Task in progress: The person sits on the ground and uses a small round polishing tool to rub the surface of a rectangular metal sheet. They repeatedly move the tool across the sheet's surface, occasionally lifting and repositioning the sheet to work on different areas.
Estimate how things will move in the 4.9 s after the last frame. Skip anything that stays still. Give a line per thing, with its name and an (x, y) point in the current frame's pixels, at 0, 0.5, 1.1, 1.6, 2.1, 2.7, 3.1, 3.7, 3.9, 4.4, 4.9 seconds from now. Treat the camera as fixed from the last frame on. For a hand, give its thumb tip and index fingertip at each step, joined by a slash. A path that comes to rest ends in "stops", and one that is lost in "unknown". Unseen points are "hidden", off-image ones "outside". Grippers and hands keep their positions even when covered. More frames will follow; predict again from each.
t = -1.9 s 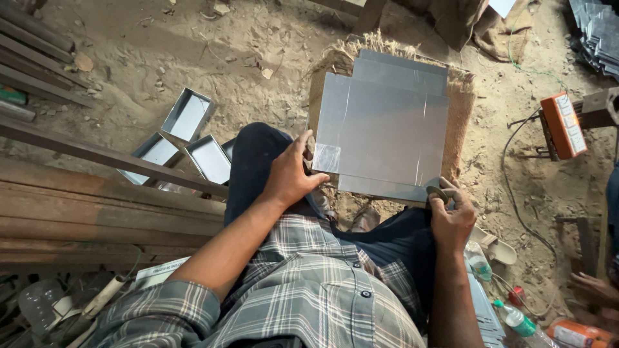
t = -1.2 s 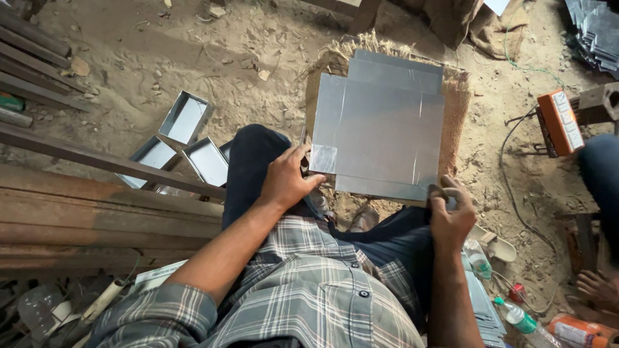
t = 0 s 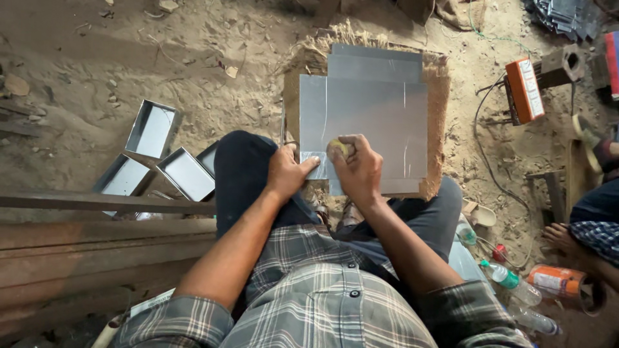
small round brass disc tool: (338, 149) (338, 149) (336, 168) (336, 179) (336, 178) (336, 166) (332, 191) (338, 146) (334, 174) (337, 174) (342, 171)
right hand: (334, 147)/(340, 138) (337, 150)/(342, 139) (334, 166)/(340, 155) (331, 173)/(336, 166) (329, 171)/(332, 164) (330, 159)/(332, 158) (327, 186)/(329, 180) (334, 152)/(343, 135) (332, 178)/(340, 161) (334, 175)/(339, 161) (340, 176)/(345, 161)

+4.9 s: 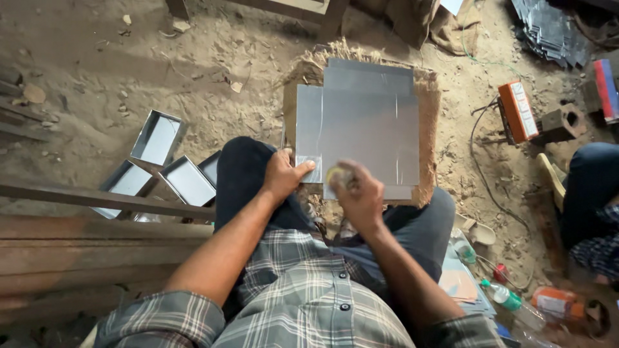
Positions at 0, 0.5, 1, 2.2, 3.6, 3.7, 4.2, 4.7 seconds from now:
small round brass disc tool: (338, 176) (312, 149) (300, 147) (307, 157) (324, 150) (302, 151) (297, 148) (297, 148)
small square metal template: (309, 169) (313, 173) (313, 171) (294, 180) (311, 170) stops
rectangular metal sheet: (358, 137) (358, 138) (360, 136) (337, 137) (358, 137) stops
left hand: (313, 166)/(306, 167) (315, 167)/(311, 164) (316, 166)/(311, 160) (296, 171)/(291, 171) (313, 167)/(313, 164) (315, 166)/(311, 162) stops
right hand: (336, 180)/(341, 166) (313, 151)/(310, 144) (303, 146)/(302, 137) (306, 159)/(306, 150) (321, 152)/(320, 148) (304, 151)/(303, 146) (302, 148)/(301, 141) (300, 149)/(298, 144)

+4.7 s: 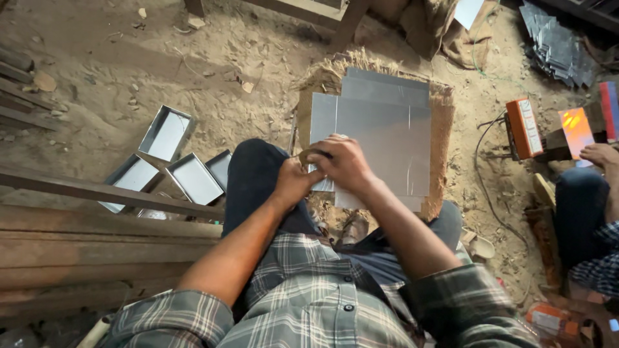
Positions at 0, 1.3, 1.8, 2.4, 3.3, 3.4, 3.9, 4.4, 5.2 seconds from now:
small round brass disc tool: (309, 156) (394, 183) (388, 194) (446, 199) hidden hidden hidden hidden (496, 308)
small square metal template: (322, 179) (320, 172) (314, 173) (314, 182) (347, 204) (359, 204) (328, 152) (321, 161) (322, 154)
rectangular metal sheet: (370, 147) (369, 144) (363, 146) (363, 159) (428, 223) (440, 229) (514, 298) (457, 291) (443, 286)
left hand: (324, 171)/(321, 165) (324, 167)/(322, 166) (325, 174)/(309, 169) (318, 177)/(315, 177) (366, 201)/(365, 199) (369, 196)/(368, 198) (330, 140)/(322, 145) (318, 152)/(311, 153) (320, 142)/(314, 145)
right hand: (312, 156)/(310, 152) (393, 182)/(396, 178) (389, 197)/(393, 194) (455, 210)/(449, 204) (493, 269)/(476, 270) (500, 277)/(483, 284) (529, 322)/(515, 324) (463, 299)/(458, 307) (516, 303)/(510, 302)

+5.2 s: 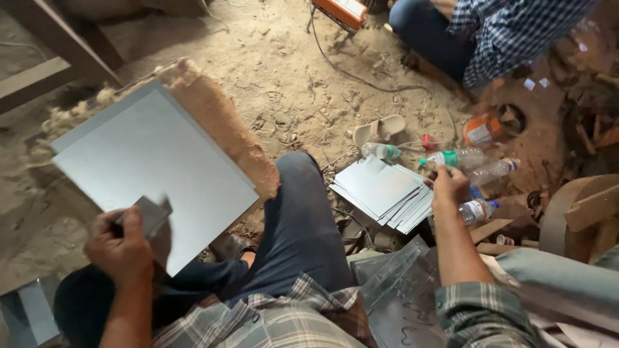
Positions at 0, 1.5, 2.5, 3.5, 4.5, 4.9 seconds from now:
small round brass disc tool: (429, 180) (236, 186) (244, 187) (241, 183) (254, 171) (255, 158)
small square metal template: (149, 216) (156, 217) (149, 232) (152, 228) (174, 214) (173, 203)
rectangular metal sheet: (157, 176) (176, 159) (175, 172) (176, 170) (188, 160) (184, 149)
left hand: (132, 210)/(132, 216) (148, 219)/(155, 221) (152, 218)/(146, 224) (147, 213)/(139, 227) (154, 215)/(164, 219) (168, 215)/(168, 217)
right hand: (439, 163)/(435, 165) (241, 190)/(241, 185) (251, 191)/(241, 163) (243, 189)/(241, 177) (257, 193)/(247, 170) (255, 176)/(258, 133)

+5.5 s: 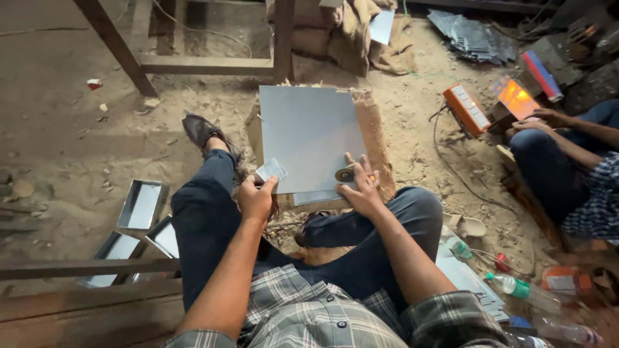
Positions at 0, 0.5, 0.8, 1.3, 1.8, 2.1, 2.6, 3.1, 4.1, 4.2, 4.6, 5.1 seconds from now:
small round brass disc tool: (344, 175) (341, 178) (331, 176) (333, 176) (359, 182) (375, 186) (402, 192) (492, 170) (364, 186) (353, 188) (316, 192) (317, 192)
small square metal template: (272, 172) (259, 185) (250, 206) (236, 195) (239, 190) (244, 186) (242, 184) (243, 187) (237, 184) (244, 182) (254, 177) (257, 184)
rectangular metal sheet: (305, 138) (303, 151) (278, 155) (274, 151) (269, 152) (271, 147) (273, 145) (266, 141) (262, 138) (268, 141) (279, 138) (280, 137)
left hand: (274, 178)/(269, 179) (262, 190)/(260, 192) (255, 211)/(249, 218) (240, 193)/(238, 202) (236, 180)/(240, 184) (235, 172)/(243, 174) (245, 178)/(245, 179) (248, 176)/(246, 176) (249, 183)/(250, 181) (259, 181)/(258, 182) (245, 180)/(243, 186) (247, 186)/(243, 192)
right hand: (339, 190)/(347, 163) (337, 189)/(346, 157) (337, 181)/(337, 155) (338, 182)/(337, 161) (374, 182)/(369, 186) (435, 191)/(439, 195) (395, 194)/(399, 195) (478, 167)/(503, 153) (306, 201)/(312, 192) (308, 200)/(314, 191) (308, 197)/(316, 192) (307, 194)/(318, 191)

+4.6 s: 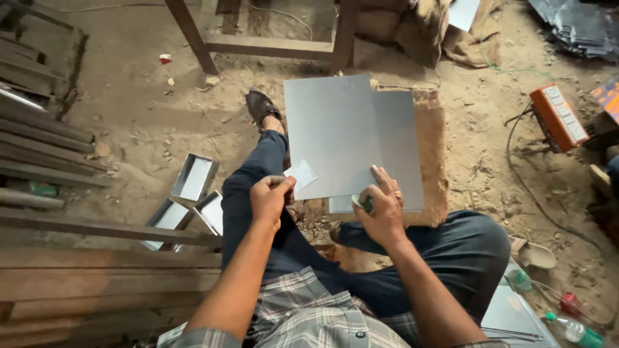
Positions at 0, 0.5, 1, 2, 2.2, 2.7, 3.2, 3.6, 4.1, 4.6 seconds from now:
small square metal template: (301, 175) (302, 182) (286, 190) (316, 183) (314, 179) (308, 177) (312, 180) (308, 181) (300, 180) (301, 184)
rectangular metal sheet: (332, 137) (333, 136) (317, 135) (343, 133) (341, 128) (333, 128) (336, 130) (333, 129) (324, 125) (329, 134)
left hand: (291, 177)/(288, 182) (292, 184)/(288, 189) (280, 190)/(277, 198) (313, 183)/(307, 172) (307, 198)/(301, 166) (306, 192)/(302, 166) (309, 193)/(305, 167) (304, 195)/(293, 159) (295, 194)/(288, 167) (303, 194)/(292, 164)
right hand: (354, 204)/(363, 201) (354, 201)/(366, 201) (352, 210)/(361, 203) (371, 203)/(379, 199) (363, 199)/(372, 197) (360, 199)/(369, 195) (364, 202)/(373, 197) (501, 185)/(514, 186) outside (374, 178)/(383, 175)

